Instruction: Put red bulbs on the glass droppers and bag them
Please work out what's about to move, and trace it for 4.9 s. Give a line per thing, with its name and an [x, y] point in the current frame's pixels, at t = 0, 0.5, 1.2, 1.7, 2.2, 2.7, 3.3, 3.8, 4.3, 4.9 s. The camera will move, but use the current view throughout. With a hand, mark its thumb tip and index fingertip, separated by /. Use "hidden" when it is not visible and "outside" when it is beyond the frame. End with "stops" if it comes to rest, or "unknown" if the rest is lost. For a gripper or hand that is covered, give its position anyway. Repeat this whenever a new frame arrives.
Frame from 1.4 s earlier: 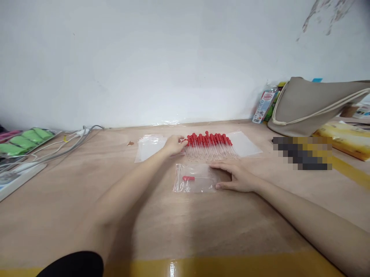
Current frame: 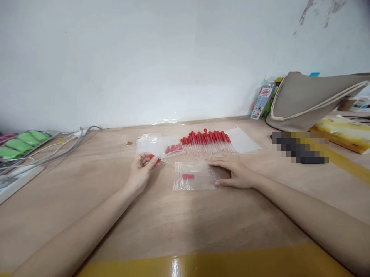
glass dropper with red bulb: [162, 162] [181, 173] [193, 173] [198, 174] stops
glass dropper with red bulb: hidden hidden hidden hidden [186, 145] [158, 158] [165, 171] [174, 177] [177, 179] [187, 179]
left hand: [158, 158]/[152, 157] [175, 174]/[172, 169] [182, 173]/[179, 173] [174, 156]/[173, 156] [190, 142]/[186, 140] [152, 148]/[146, 148] [160, 165]/[154, 163] [166, 179]/[157, 177] [168, 179]/[164, 176] [176, 179]/[173, 176]

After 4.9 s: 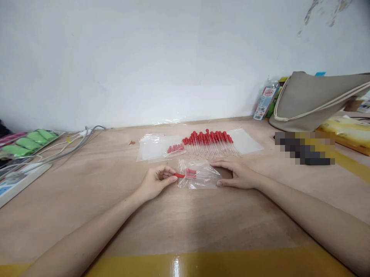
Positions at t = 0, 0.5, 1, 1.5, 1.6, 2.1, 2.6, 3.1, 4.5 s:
glass dropper with red bulb: [188, 178] [194, 181] [197, 181] stops
glass dropper with red bulb: hidden hidden hidden hidden hidden [187, 147] [162, 152] [166, 164] [191, 169]
left hand: [178, 178]/[175, 175] [182, 181]/[183, 181] [183, 178]/[181, 181] [179, 173]/[175, 172] [177, 164]/[174, 164] [188, 141]/[185, 142] [155, 139]/[149, 139] [159, 159]/[153, 158] [181, 168]/[179, 167]

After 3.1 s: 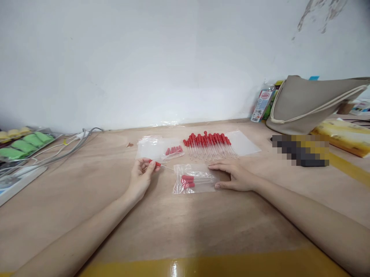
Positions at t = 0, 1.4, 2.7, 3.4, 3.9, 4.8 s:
glass dropper with red bulb: [164, 166] [189, 171] [197, 173] stops
glass dropper with red bulb: hidden hidden hidden hidden [187, 147] [162, 164]
left hand: [156, 161]/[150, 160] [179, 171]/[177, 169] [180, 181]/[183, 175] [180, 153]/[179, 152] [188, 136]/[184, 138] [153, 159]/[148, 158]
right hand: [218, 188]/[208, 168] [217, 188]/[208, 168] [215, 179]/[208, 170] [216, 186]/[207, 171] stops

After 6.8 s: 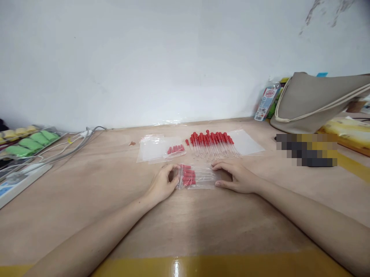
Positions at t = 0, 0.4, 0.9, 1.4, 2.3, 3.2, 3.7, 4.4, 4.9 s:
clear zip bag: [198, 176] [198, 175] [198, 176] [198, 176] [196, 177] [175, 158] [166, 151] [162, 152] [162, 152]
clear zip bag: hidden hidden hidden hidden hidden [240, 141] [240, 142] [194, 181] [201, 182]
left hand: [179, 175]/[182, 171] [180, 176]/[183, 168] [178, 176]/[184, 167] [181, 179]/[183, 174] [198, 182]/[192, 164] unknown
right hand: [218, 185]/[213, 171] [218, 185]/[215, 173] [218, 185]/[211, 170] [218, 185]/[210, 170] [218, 188]/[207, 172] [242, 149]/[246, 148] [248, 145]/[249, 147] [217, 186]/[213, 186] [210, 189]/[200, 175]

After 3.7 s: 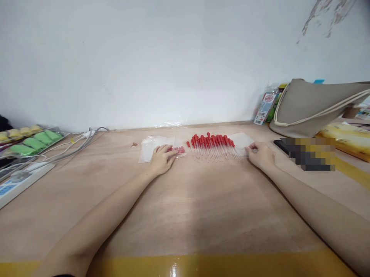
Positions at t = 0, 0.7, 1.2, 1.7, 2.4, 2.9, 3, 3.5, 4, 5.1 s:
clear zip bag: [240, 145] [195, 182] [202, 183] [205, 183] [206, 181] stops
glass dropper with red bulb: hidden hidden hidden hidden hidden hidden hidden hidden [194, 149] [168, 162]
left hand: [176, 157]/[178, 152] [173, 177]/[178, 174] [185, 181]/[187, 175] [185, 191]/[194, 184] [186, 198]/[197, 183] [187, 202]/[200, 185] [188, 204]/[201, 181] [182, 190]/[192, 187] [188, 141]/[182, 144] [164, 159]/[156, 151]
right hand: [248, 148]/[249, 150] [217, 187]/[214, 187] [210, 190]/[200, 177] [213, 188]/[202, 175] [213, 188]/[203, 174] [217, 190]/[207, 173] [218, 190]/[207, 172] [221, 194]/[211, 168] stops

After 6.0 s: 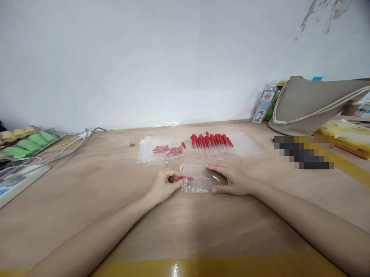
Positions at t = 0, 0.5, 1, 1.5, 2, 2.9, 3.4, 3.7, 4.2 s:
glass dropper with red bulb: [195, 178] [203, 184] stops
glass dropper with red bulb: [187, 151] [187, 151] [187, 151] [174, 144] [166, 171] [199, 178] stops
left hand: [187, 181]/[185, 180] [190, 187]/[192, 190] [184, 146]/[180, 147] [167, 134]/[168, 134] [156, 165]/[152, 162] [189, 183]/[182, 180] [189, 183]/[187, 179] [187, 180]/[184, 177] [185, 180]/[185, 179]

